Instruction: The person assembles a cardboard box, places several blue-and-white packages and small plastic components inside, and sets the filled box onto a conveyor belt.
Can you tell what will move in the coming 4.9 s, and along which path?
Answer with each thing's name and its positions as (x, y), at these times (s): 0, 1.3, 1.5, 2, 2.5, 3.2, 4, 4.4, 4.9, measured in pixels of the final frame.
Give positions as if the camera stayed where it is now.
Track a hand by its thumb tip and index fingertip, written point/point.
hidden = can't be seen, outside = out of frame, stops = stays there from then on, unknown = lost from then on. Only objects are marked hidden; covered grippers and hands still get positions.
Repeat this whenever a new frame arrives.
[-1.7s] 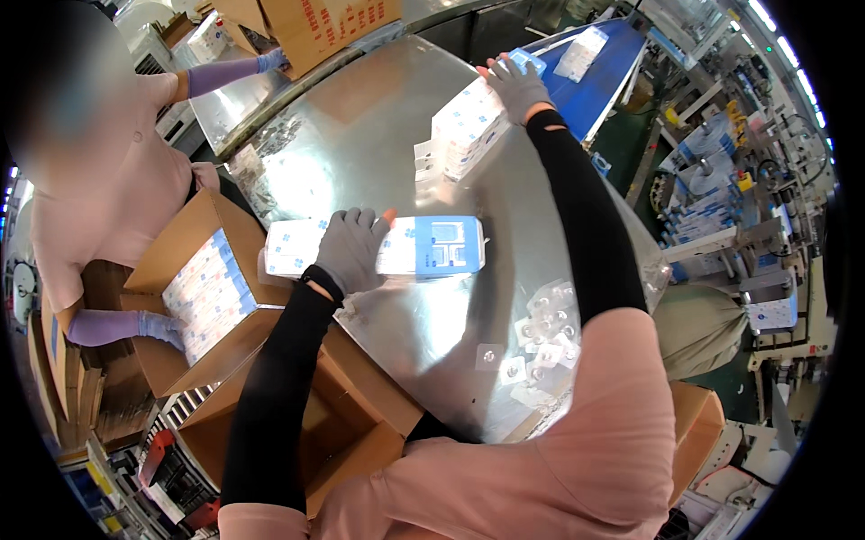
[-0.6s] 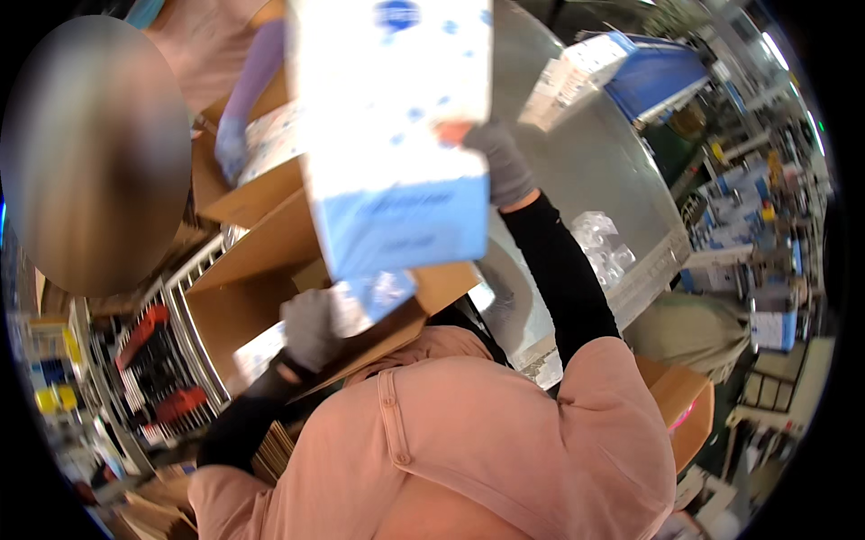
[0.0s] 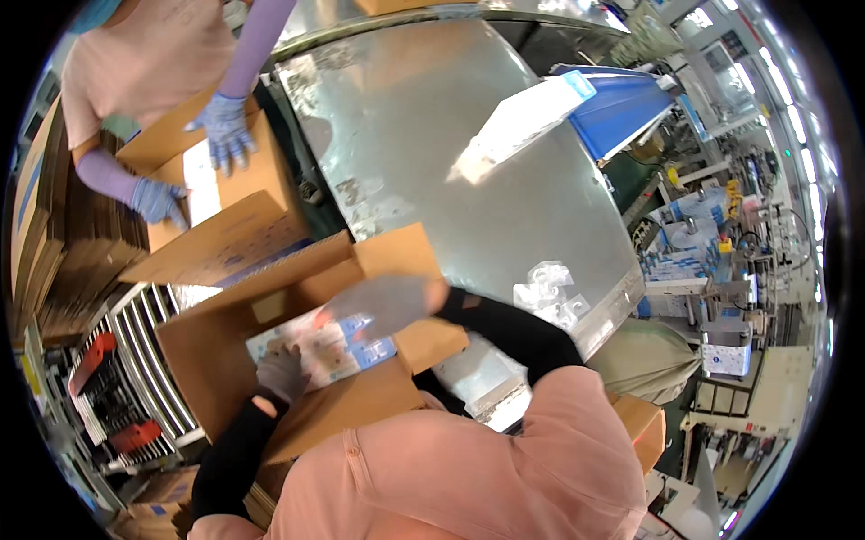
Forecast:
blue-and-white tissue package: (534, 115) (290, 312) (285, 315) (296, 291) stops
left hand: (309, 376)/(294, 349) (337, 341)/(319, 311) (319, 347)/(303, 329) (288, 322)/(278, 309) (318, 299)/(310, 292) (270, 319)/(265, 319) (273, 315)/(261, 300) (268, 346)/(256, 323) (273, 352)/(264, 332)
right hand: (361, 329)/(335, 304) (305, 321)/(288, 286) (291, 338)/(268, 302) (324, 334)/(319, 298) (530, 343)/(538, 346) (432, 322)/(434, 304) (521, 301)/(528, 301) (520, 320)/(526, 313) (558, 267)/(559, 252)

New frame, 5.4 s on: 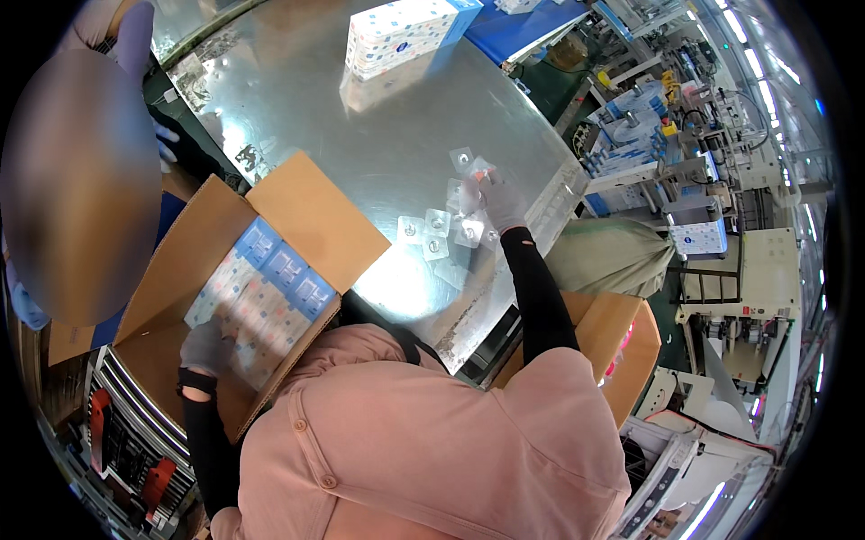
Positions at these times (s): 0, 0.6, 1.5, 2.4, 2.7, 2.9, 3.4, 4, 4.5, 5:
blue-and-white tissue package: (409, 30) (409, 30) (281, 61) (307, 49) (151, 258) (249, 331) (281, 345) (291, 344) stops
blue-and-white tissue package: (519, 5) (519, 5) (519, 5) (430, 100) (398, 90) (158, 180) (203, 315) (228, 294) (213, 319) (183, 383)
blue-and-white tissue package: hidden hidden outside outside outside outside outside (411, 19) (384, 80) (163, 323)
left hand: (231, 338)/(219, 322) (234, 339)/(222, 321) (280, 134)/(272, 66) (278, 77)/(293, 26) (199, 319)/(150, 272) (271, 338)/(231, 317) (288, 343)/(255, 307) (274, 341)/(229, 299) (277, 325)/(231, 282) (289, 324)/(246, 289)
right hand: (485, 185)/(488, 175) (514, 209)/(514, 200) (295, 68)/(294, 38) (426, 67)/(435, 70) (440, 98)/(430, 93) (303, 159)/(296, 99) (278, 309)/(251, 289) (382, 35)/(377, 15) (405, 62)/(406, 60) (226, 285)/(189, 258)

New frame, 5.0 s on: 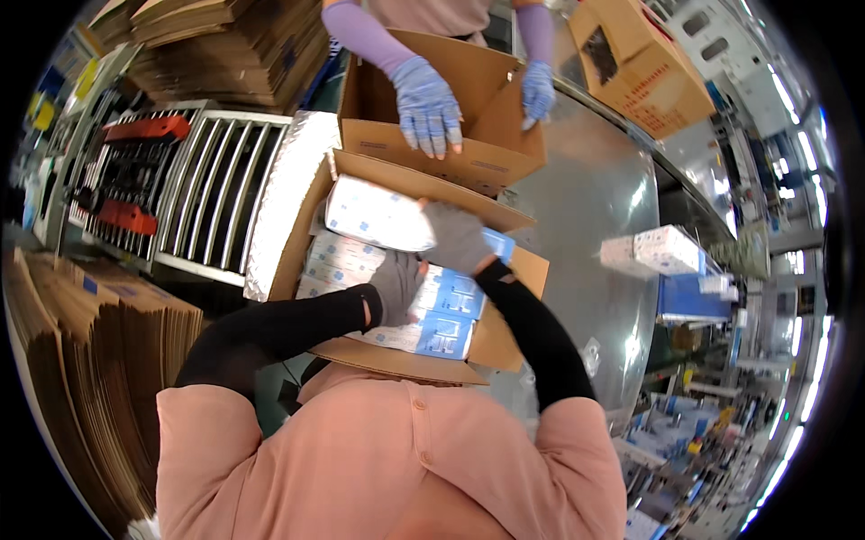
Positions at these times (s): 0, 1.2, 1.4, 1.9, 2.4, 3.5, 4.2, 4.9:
brown cardboard box: (403, 277) (284, 239) (286, 221) (284, 250) (218, 183) (131, 165) (131, 165) hidden
blue-and-white tissue package: (412, 224) (158, 210) (158, 210) hidden hidden hidden hidden hidden
left hand: (412, 315)/(415, 262) (264, 235)/(261, 237) (263, 210)/(257, 204) (224, 211)/(207, 203) (212, 155)/(199, 134) (266, 349)/(258, 340) (38, 362)/(32, 350) (211, 450)/(191, 443)
right hand: (424, 247)/(429, 203) (283, 348)/(271, 307) (293, 262)/(289, 221) (347, 243)/(357, 227) (267, 193)/(295, 179) (313, 320)/(316, 299) (367, 343)/(371, 332) (185, 307)/(171, 310)

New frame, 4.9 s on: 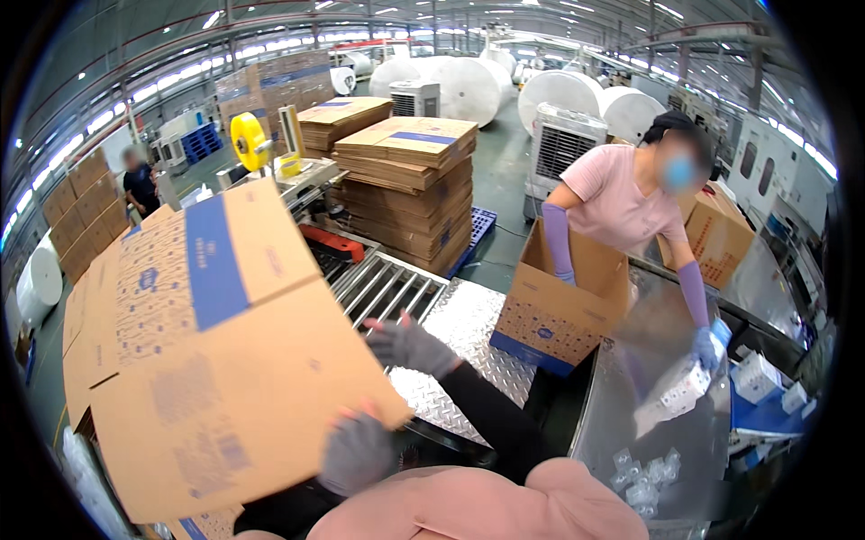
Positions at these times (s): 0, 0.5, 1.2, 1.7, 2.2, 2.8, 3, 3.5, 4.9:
brown cardboard box: (223, 344) (435, 253) (475, 327) (482, 333) (509, 379) (495, 378) (482, 354) (472, 355) (517, 367)
left hand: (362, 417)/(354, 400) (374, 440)/(363, 400) (419, 294)/(416, 273) (420, 264)/(403, 271) (494, 372)/(490, 370) (493, 346)/(501, 320) (456, 299)/(457, 278) (386, 332)/(401, 351) (474, 320)/(472, 316)
right hand: (397, 329)/(371, 332) (585, 336)/(586, 319) (572, 304)/(597, 295) (567, 364)/(596, 331) (506, 460)/(505, 423) (574, 405)/(566, 400) (536, 418)/(522, 412) (539, 379)/(550, 359) (589, 445)/(608, 436)

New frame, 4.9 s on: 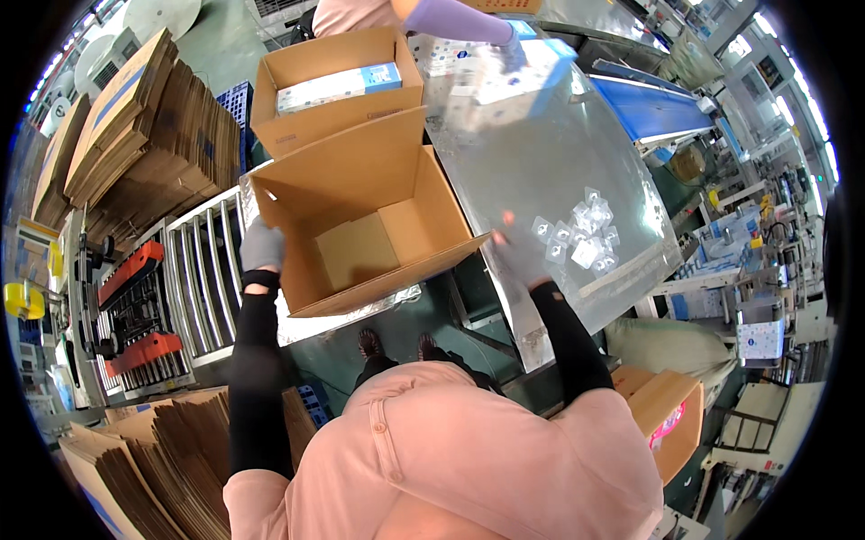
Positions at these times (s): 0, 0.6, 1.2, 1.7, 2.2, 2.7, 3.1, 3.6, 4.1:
left hand: (271, 223)/(268, 219) (266, 217)/(241, 193) (291, 227)/(281, 195) (319, 223)/(290, 197) (318, 224)/(291, 206) (317, 220)/(292, 209) (318, 222)/(293, 211) (319, 221)/(294, 213) (308, 226)/(285, 214)
right hand: (495, 239)/(508, 216) (516, 292)/(529, 264) (519, 296)/(530, 266) (523, 298)/(533, 269) (522, 300)/(533, 269) (520, 300)/(531, 269) stops

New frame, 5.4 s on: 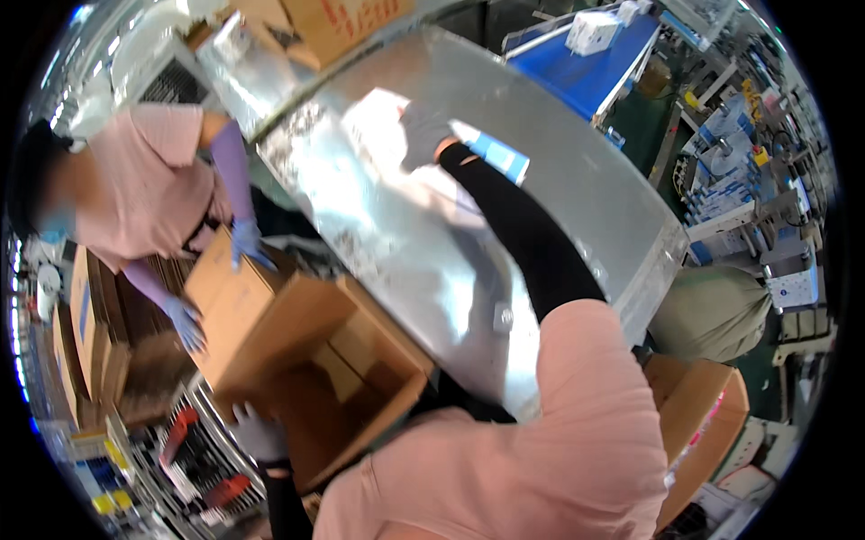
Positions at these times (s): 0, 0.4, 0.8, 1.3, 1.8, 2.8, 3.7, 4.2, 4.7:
brown cardboard box: (324, 378) (336, 371) (346, 374) (347, 383) (336, 386) (348, 370) (325, 386) stops
blue-and-white tissue package: (439, 148) (307, 261) (352, 405) (376, 394) stops
blue-and-white tissue package: (592, 32) (592, 32) (592, 32) (592, 32) (427, 123) (341, 378) (348, 373) stops
small clear plastic hooks: (504, 317) (504, 317) (504, 317) (504, 317) (504, 317) hidden (484, 308) hidden hidden
left hand: (270, 416)/(244, 405) (267, 416)/(250, 401) (258, 424)/(247, 406) (263, 425)/(249, 416) (261, 428)/(243, 415) (241, 415)/(235, 409) (343, 366)/(337, 350) (304, 404)/(299, 408) (347, 416)/(342, 401)
right hand: (410, 159)/(412, 106) (396, 231)/(379, 179) (390, 403)/(360, 381) (378, 288)/(367, 269) (402, 137)/(401, 95) (367, 378)/(336, 362) (479, 313)/(481, 303) (468, 336)/(469, 318) (497, 101)/(467, 75)

